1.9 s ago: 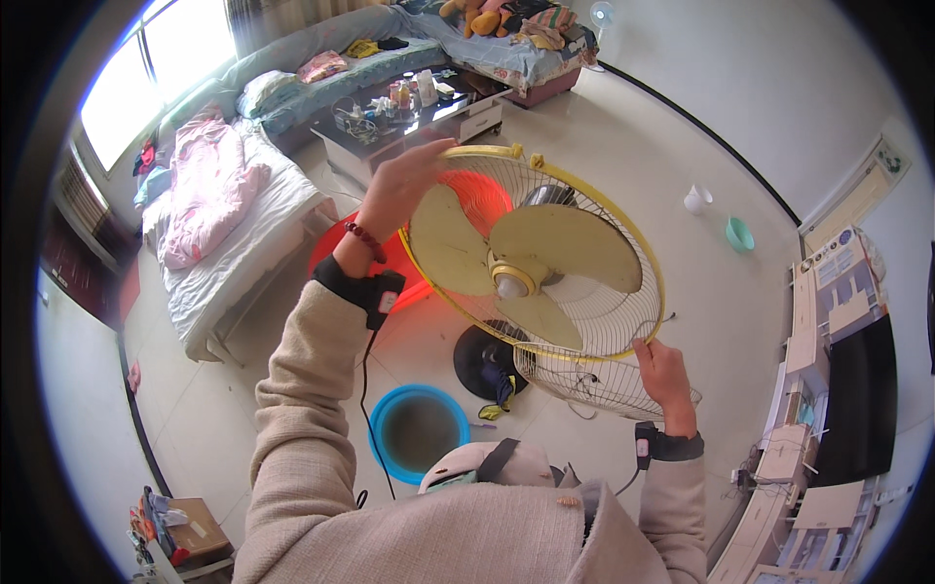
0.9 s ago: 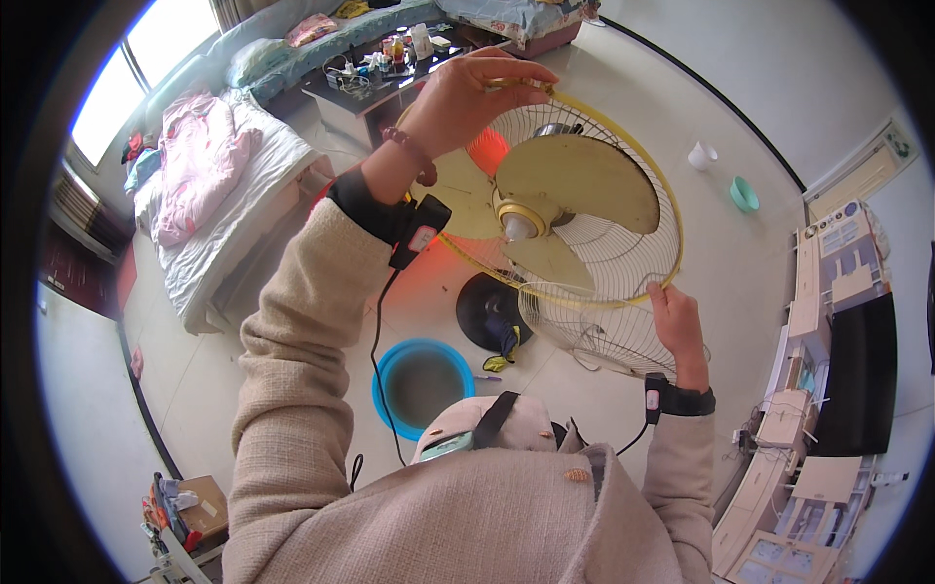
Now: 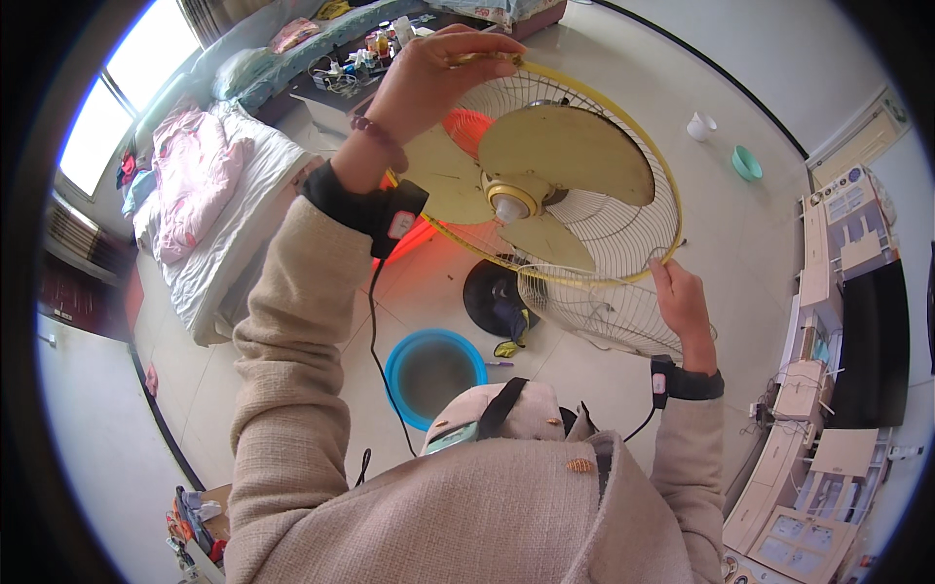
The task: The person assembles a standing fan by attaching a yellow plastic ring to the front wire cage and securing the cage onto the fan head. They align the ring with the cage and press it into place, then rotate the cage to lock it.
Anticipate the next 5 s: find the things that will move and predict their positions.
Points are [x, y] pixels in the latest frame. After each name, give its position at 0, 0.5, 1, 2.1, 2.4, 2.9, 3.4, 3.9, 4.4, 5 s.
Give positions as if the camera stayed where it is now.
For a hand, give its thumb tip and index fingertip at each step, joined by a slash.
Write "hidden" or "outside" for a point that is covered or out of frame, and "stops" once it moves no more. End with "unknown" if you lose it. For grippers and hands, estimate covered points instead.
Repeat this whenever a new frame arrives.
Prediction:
yellow plastic ring: [538, 274] [539, 275] [544, 274] [551, 265] [555, 259] [536, 262] [537, 263] [546, 254] [541, 278] [552, 285]
front wire fan cage: [606, 314] [602, 313] [599, 327] [524, 323] [492, 315] [459, 293] [465, 307] [480, 302] [541, 323] [557, 214]
left hand: [505, 68]/[516, 51] [504, 67]/[513, 51] [502, 67]/[515, 49] [498, 64]/[506, 47] [499, 60]/[505, 48] [494, 52]/[498, 40] [485, 54]/[490, 38] [498, 55]/[501, 41] [513, 58]/[519, 46] [542, 59]/[545, 44]
right hand: [656, 262]/[661, 278] [655, 262]/[657, 274] [634, 302]/[642, 317] [541, 296]/[553, 281] [518, 287]/[525, 273] [511, 276]/[505, 269] [507, 279]/[502, 277] [505, 301]/[514, 313] [598, 302]/[622, 307] [666, 152]/[684, 196]

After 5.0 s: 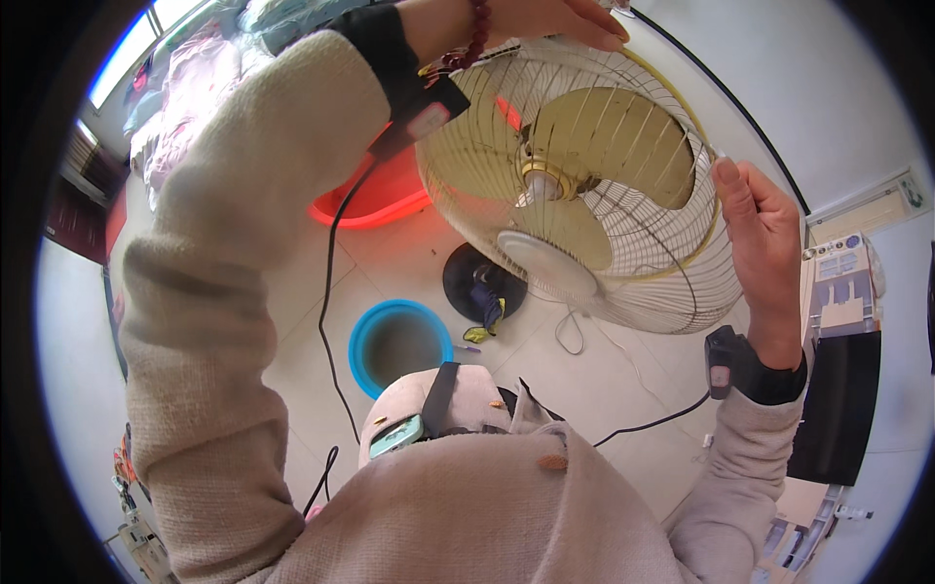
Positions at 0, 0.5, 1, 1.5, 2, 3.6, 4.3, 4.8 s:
front wire fan cage: [573, 204] [560, 185] [549, 181] [554, 176] [550, 184] [562, 352] [550, 377] [560, 373]
left hand: [610, 47]/[613, 35] [627, 54]/[628, 41] [609, 51]/[606, 42] [600, 52]/[606, 49] [608, 60]/[607, 47] [551, 125]/[546, 96] [402, 358]/[394, 353] [403, 278]/[398, 265]
right hand: [721, 164]/[722, 211] [668, 117]/[672, 153] [659, 96]/[678, 138] [656, 90]/[674, 99] [650, 86]/[670, 97] [563, 412]/[555, 415] [496, 401]/[501, 402] [517, 397]/[518, 396]

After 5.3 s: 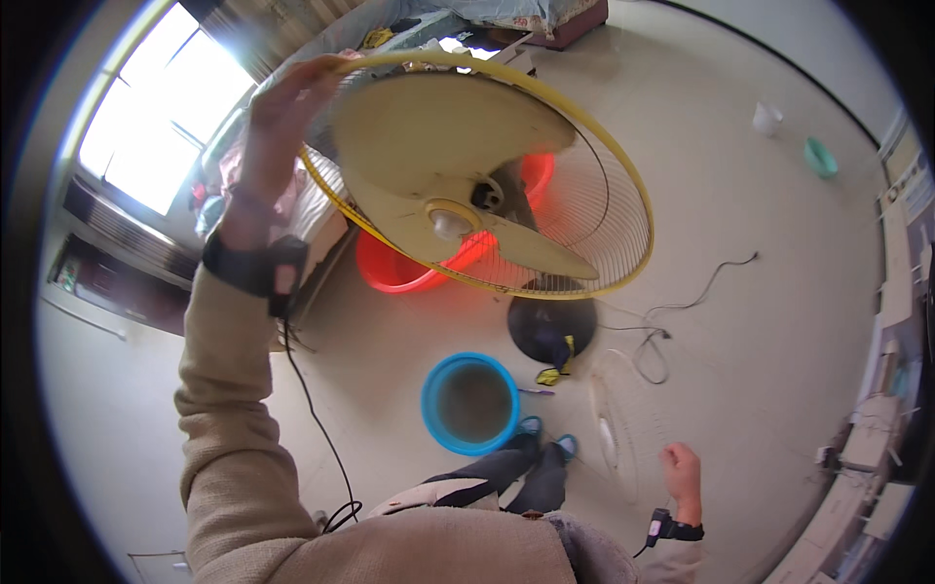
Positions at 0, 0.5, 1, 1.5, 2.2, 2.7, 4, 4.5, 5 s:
yellow plastic ring: [482, 285] [406, 309] [390, 327] [385, 335] [360, 355] [362, 348] [329, 362] [337, 423] [318, 425]
front wire fan cage: [621, 431] [604, 435] [482, 388] [442, 362] [485, 300] [518, 299] [517, 325] [460, 412] [414, 407]
left hand: [323, 86]/[335, 66] [328, 77]/[343, 58] [326, 86]/[344, 65] [318, 102]/[334, 80] [306, 125]/[314, 97] [300, 143]/[307, 103] [244, 190]/[249, 166] [287, 323]/[319, 307] [306, 389]/[321, 363]
right hand: [666, 451]/[669, 454] [695, 480]/[706, 485] [549, 445]/[585, 466] [422, 457]/[472, 485] [328, 171]/[399, 129] [371, 128]/[417, 99] [438, 196]/[475, 158] [414, 369]/[410, 343] [335, 377]/[329, 356]

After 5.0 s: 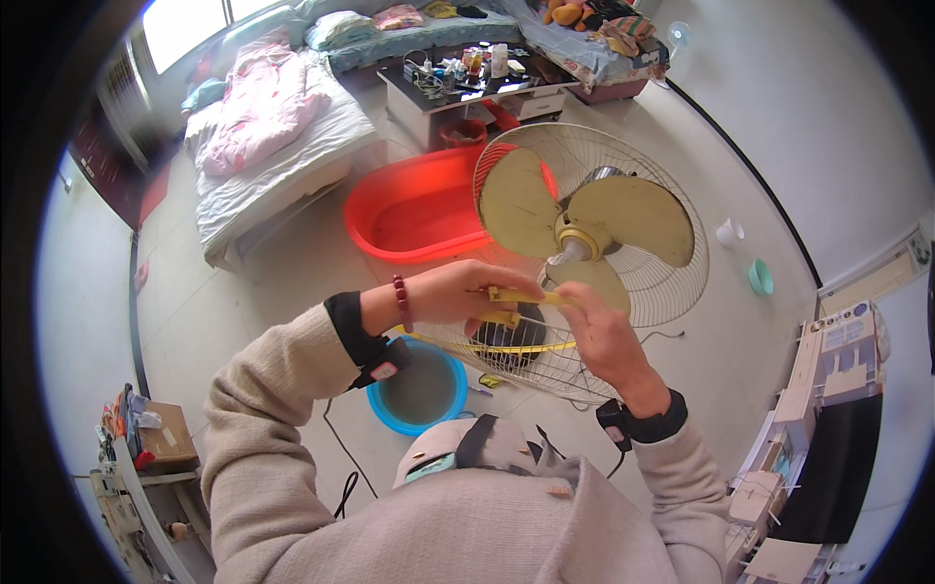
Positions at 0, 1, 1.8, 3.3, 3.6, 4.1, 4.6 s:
yellow plastic ring: [497, 349] [402, 398] [514, 352] [537, 374] [547, 357] [573, 334] [575, 323]
front wire fan cage: [538, 358] [521, 373] [529, 388] [544, 388] [580, 389] [628, 384] [639, 362]
left hand: [512, 313]/[542, 296] [398, 225]/[405, 210] [476, 213]/[454, 187] [510, 276]/[500, 241] [464, 218]/[451, 196] [492, 124]/[484, 110] [580, 159]/[582, 143]
right hand: [566, 310]/[565, 293] [539, 343]/[542, 338] [524, 359]/[527, 328] [588, 366]/[595, 361] [633, 365]/[639, 362] [696, 355]/[695, 353] [709, 330]/[704, 329]

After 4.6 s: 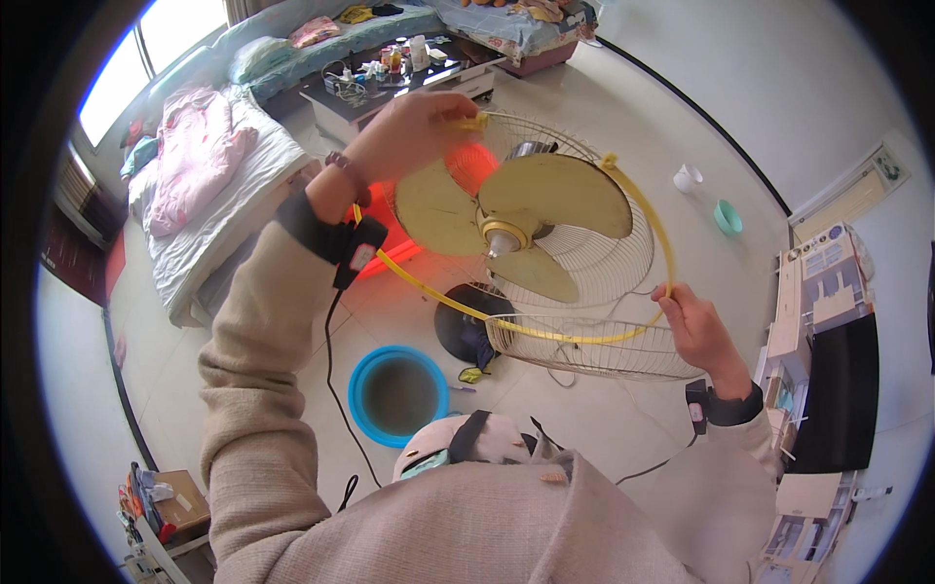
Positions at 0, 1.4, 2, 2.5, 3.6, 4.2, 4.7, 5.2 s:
yellow plastic ring: [504, 324] [559, 357] [547, 331] [543, 328] [537, 332] [543, 340] [544, 334] [548, 328]
front wire fan cage: [592, 347] [489, 368] [497, 368] [491, 368] [490, 363] [489, 366] [489, 363] [493, 358]
left hand: [473, 142]/[474, 123] [402, 330]/[425, 330] [366, 343]/[385, 339] [384, 330]/[397, 323] [377, 337]/[388, 323] [382, 331]/[408, 325] [387, 327]/[408, 321] [393, 325]/[416, 320]
right hand: [665, 299]/[660, 298] [695, 319]/[693, 316] [687, 330]/[684, 325] [692, 321]/[686, 316] [678, 330]/[673, 325] [684, 331]/[676, 326] stops

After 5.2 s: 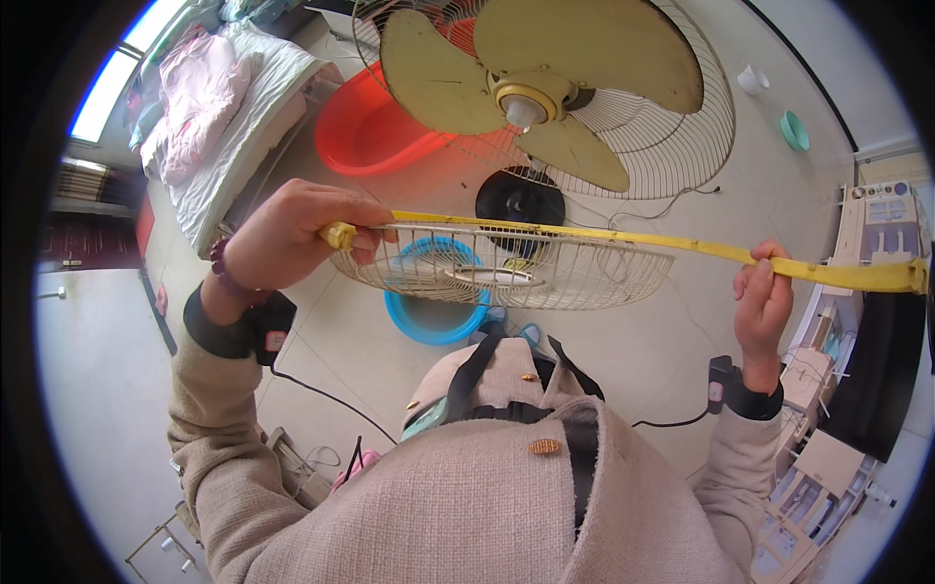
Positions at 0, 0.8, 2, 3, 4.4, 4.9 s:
yellow plastic ring: [577, 231] [569, 232] [552, 215] [531, 225] [454, 210] [468, 197]
front wire fan cage: [497, 272] [494, 271] [490, 266] [479, 273] [502, 232] [499, 269]
left hand: [358, 236]/[385, 226] [359, 239]/[383, 226] [362, 249]/[379, 231] [364, 255]/[382, 240] [231, 150]/[268, 127] [173, 155]/[178, 128]
right hand: [761, 263]/[750, 254] [762, 267]/[751, 260] [760, 262]/[755, 259] [752, 253]/[750, 254] [676, 294]/[709, 279] [685, 338]/[719, 298]

